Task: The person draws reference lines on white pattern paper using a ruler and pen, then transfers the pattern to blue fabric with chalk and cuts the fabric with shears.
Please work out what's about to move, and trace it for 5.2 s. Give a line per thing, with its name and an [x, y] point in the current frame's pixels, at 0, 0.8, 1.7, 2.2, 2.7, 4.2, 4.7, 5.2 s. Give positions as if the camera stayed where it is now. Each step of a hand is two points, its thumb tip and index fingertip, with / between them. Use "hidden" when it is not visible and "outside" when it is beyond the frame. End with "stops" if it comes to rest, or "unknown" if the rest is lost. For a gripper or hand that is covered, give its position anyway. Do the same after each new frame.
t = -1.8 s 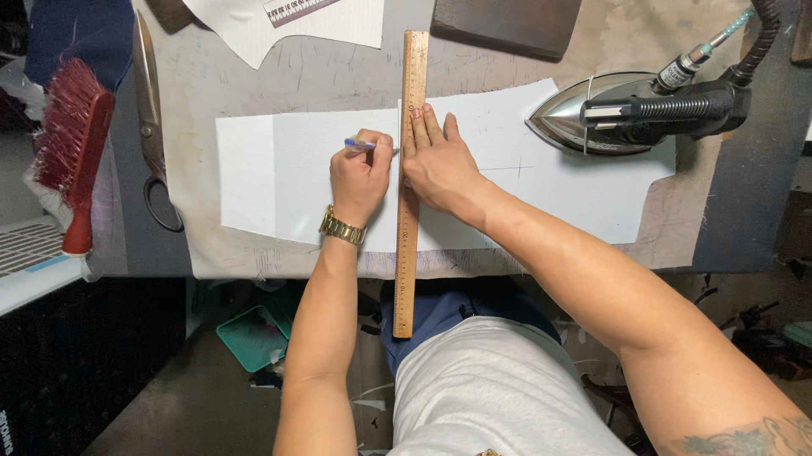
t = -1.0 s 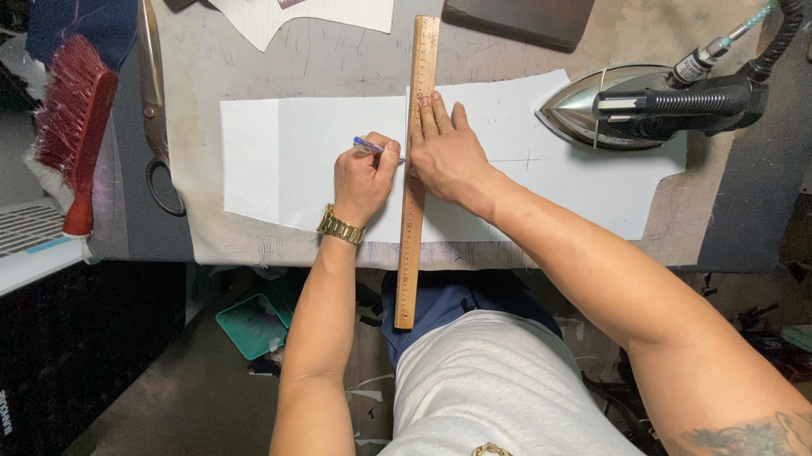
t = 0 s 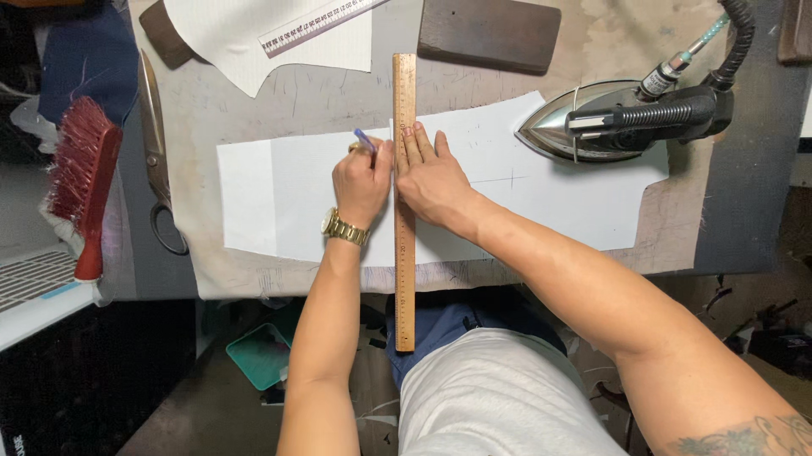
wooden ruler: [405, 203] [405, 202] [406, 199] [405, 198] [406, 199] [405, 203] [404, 208] [282, 234]
blue ballpoint pen: [368, 143] [370, 148] [372, 135] [369, 196] [376, 133] [397, 276] [481, 273] [471, 237]
left hand: [385, 140]/[385, 156] [384, 133]/[389, 139] [388, 136]/[386, 157] [390, 178]/[392, 183] [393, 116]/[397, 121] [411, 274]/[407, 282] [388, 325]/[388, 325] [279, 398]/[253, 391]
right hand: [409, 188]/[405, 150] [411, 185]/[405, 151] [411, 187]/[406, 149] [411, 183]/[405, 151] [411, 187]/[406, 148] [382, 315]/[383, 280] [471, 277]/[470, 271] [463, 243]/[470, 240]

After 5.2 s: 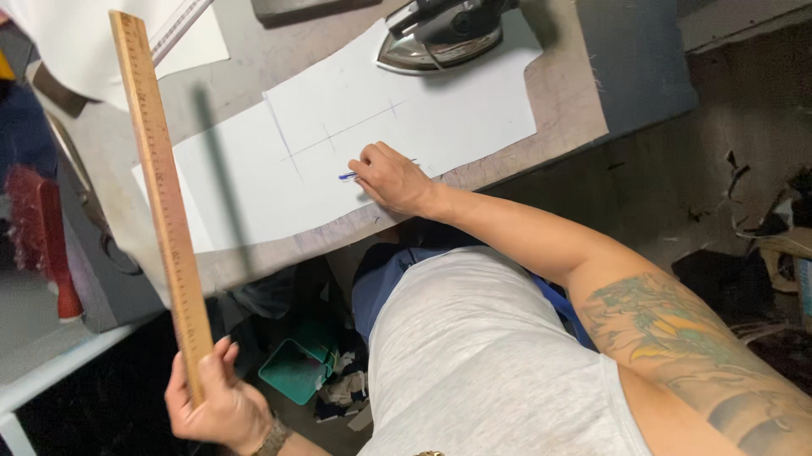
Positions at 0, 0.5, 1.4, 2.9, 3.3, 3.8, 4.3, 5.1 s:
wooden ruler: [165, 209] [171, 406] [230, 342] [227, 314] [231, 310] [235, 303] [230, 308] [219, 180]
blue ballpoint pen: [368, 171] [352, 160] [352, 160] [352, 160] [352, 160] [352, 160] [352, 160] [342, 167]
steam iron with black handle: [444, 34] [445, 23] [463, 2] [461, 58] [460, 66] [466, 73] [466, 72] [441, 93]
left hand: [208, 352]/[184, 352] [13, 407]/[37, 386] [231, 352]/[245, 327] [219, 323]/[237, 299] [220, 319]/[239, 295] [223, 313]/[242, 289] [224, 317]/[244, 293] [266, 228]/[257, 223]
right hand: [360, 178]/[362, 172] [394, 47]/[426, 11] outside [423, 74]/[459, 45] [424, 99]/[457, 66] [434, 113]/[465, 77] [436, 112]/[468, 79] [359, 163]/[353, 161]

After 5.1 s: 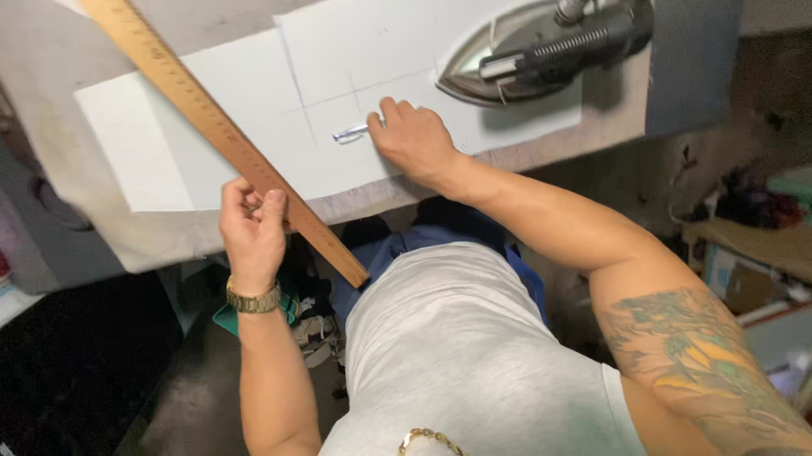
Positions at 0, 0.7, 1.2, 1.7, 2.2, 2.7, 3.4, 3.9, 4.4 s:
wooden ruler: [216, 127] [252, 161] [295, 157] [305, 149] [304, 146] [306, 148] [305, 148] [300, 134] [304, 141]
blue ballpoint pen: [368, 128] [415, 234] [425, 200] [384, 187] [356, 177] [355, 221] [340, 144] [397, 224] [405, 211]
left hand: [274, 192]/[261, 185] [287, 210]/[270, 199] [308, 195]/[296, 178] [317, 192]/[306, 173] stops
right hand: [387, 125]/[381, 122] [397, 229]/[395, 231] [398, 195]/[397, 193] [361, 185]/[358, 181] [336, 175]/[328, 169] [332, 214]/[338, 210] [321, 151]/[317, 149] [382, 226]/[374, 221] [390, 218]/[382, 210]

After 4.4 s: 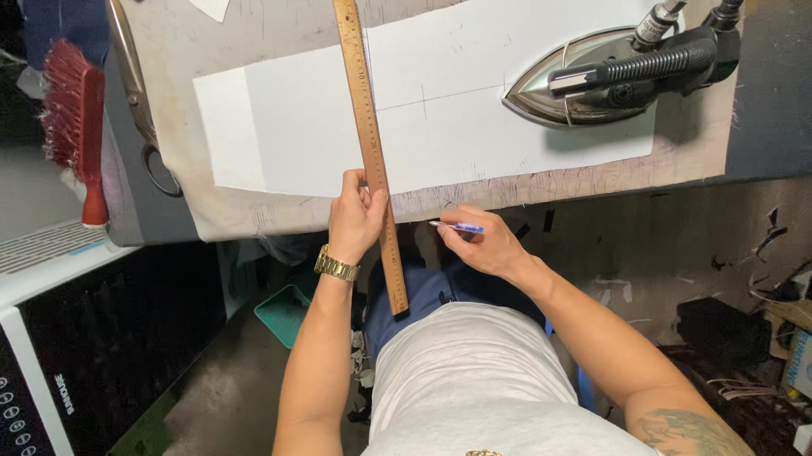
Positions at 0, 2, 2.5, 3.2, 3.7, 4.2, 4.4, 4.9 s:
wooden ruler: [372, 149] hidden hidden hidden [245, 429] [361, 170] [389, 161] [433, 148]
blue ballpoint pen: [457, 227] [535, 229] [506, 228] [432, 245] [464, 243] [539, 221] [544, 196] [518, 195]
right hand: [441, 230]/[434, 222] [521, 232]/[511, 227] [492, 235]/[484, 227] [419, 246]/[413, 239] [450, 245]/[443, 241] [516, 219]/[512, 215] [517, 192]/[517, 191] [496, 188]/[496, 189]

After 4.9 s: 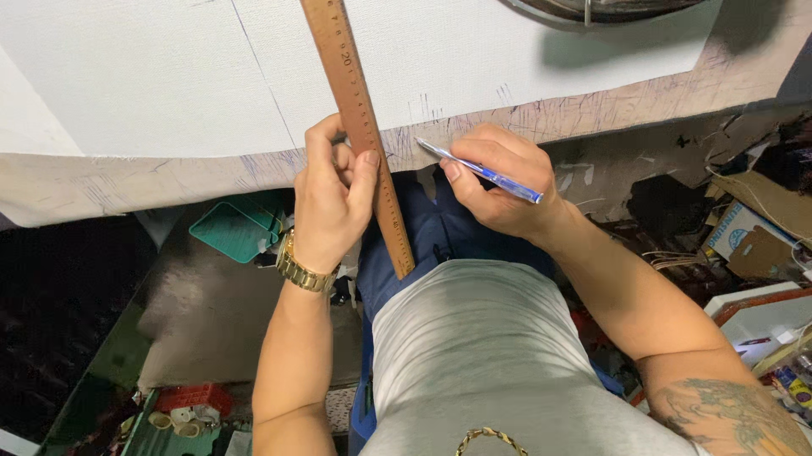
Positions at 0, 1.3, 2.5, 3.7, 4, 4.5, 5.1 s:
wooden ruler: [345, 76] [360, 84] [323, 97] stops
blue ballpoint pen: [481, 171] [419, 101] [488, 188] [456, 169] [469, 172] [465, 161] [474, 162]
left hand: [362, 153]/[349, 124] [375, 145]/[357, 118] [343, 155]/[328, 136] stops
right hand: [447, 159]/[447, 158] [390, 110]/[388, 103] [454, 176]/[454, 171] [438, 156]/[431, 151] [444, 158]/[441, 156] [444, 146]/[438, 147] [452, 146]/[446, 144]

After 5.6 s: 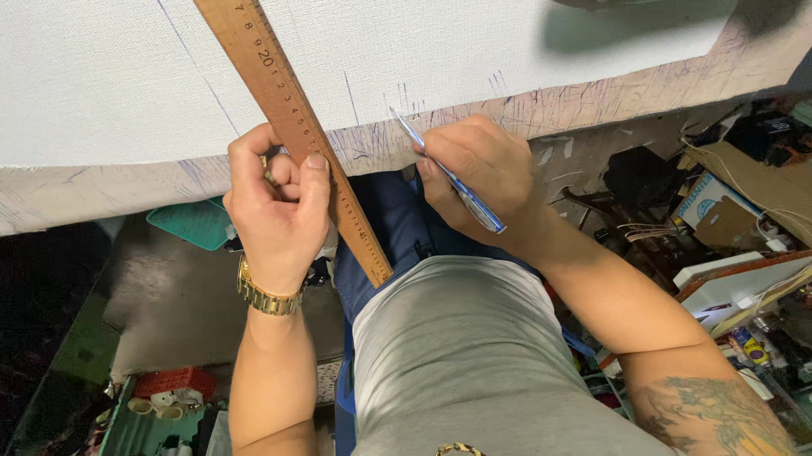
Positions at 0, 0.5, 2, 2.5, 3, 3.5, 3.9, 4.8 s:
wooden ruler: [275, 84] [277, 86] [353, 78] [343, 81] [355, 80] [355, 80] [356, 76] [340, 68]
blue ballpoint pen: [448, 172] [441, 175] [441, 175] [444, 176] [473, 158] [448, 135] [432, 189] [458, 233]
left hand: [307, 157]/[287, 141] [307, 157]/[286, 141] [361, 153]/[347, 126] [357, 153]/[343, 129] [364, 151]/[352, 125] [370, 151]/[349, 125] [372, 149]/[349, 123] [348, 158]/[333, 129]
right hand: [422, 154]/[418, 152] [413, 160]/[410, 154] [420, 157]/[415, 155] [418, 158]/[416, 154] [440, 144]/[436, 139] [418, 119]/[417, 112] [404, 165]/[413, 168] [435, 229]/[426, 222]

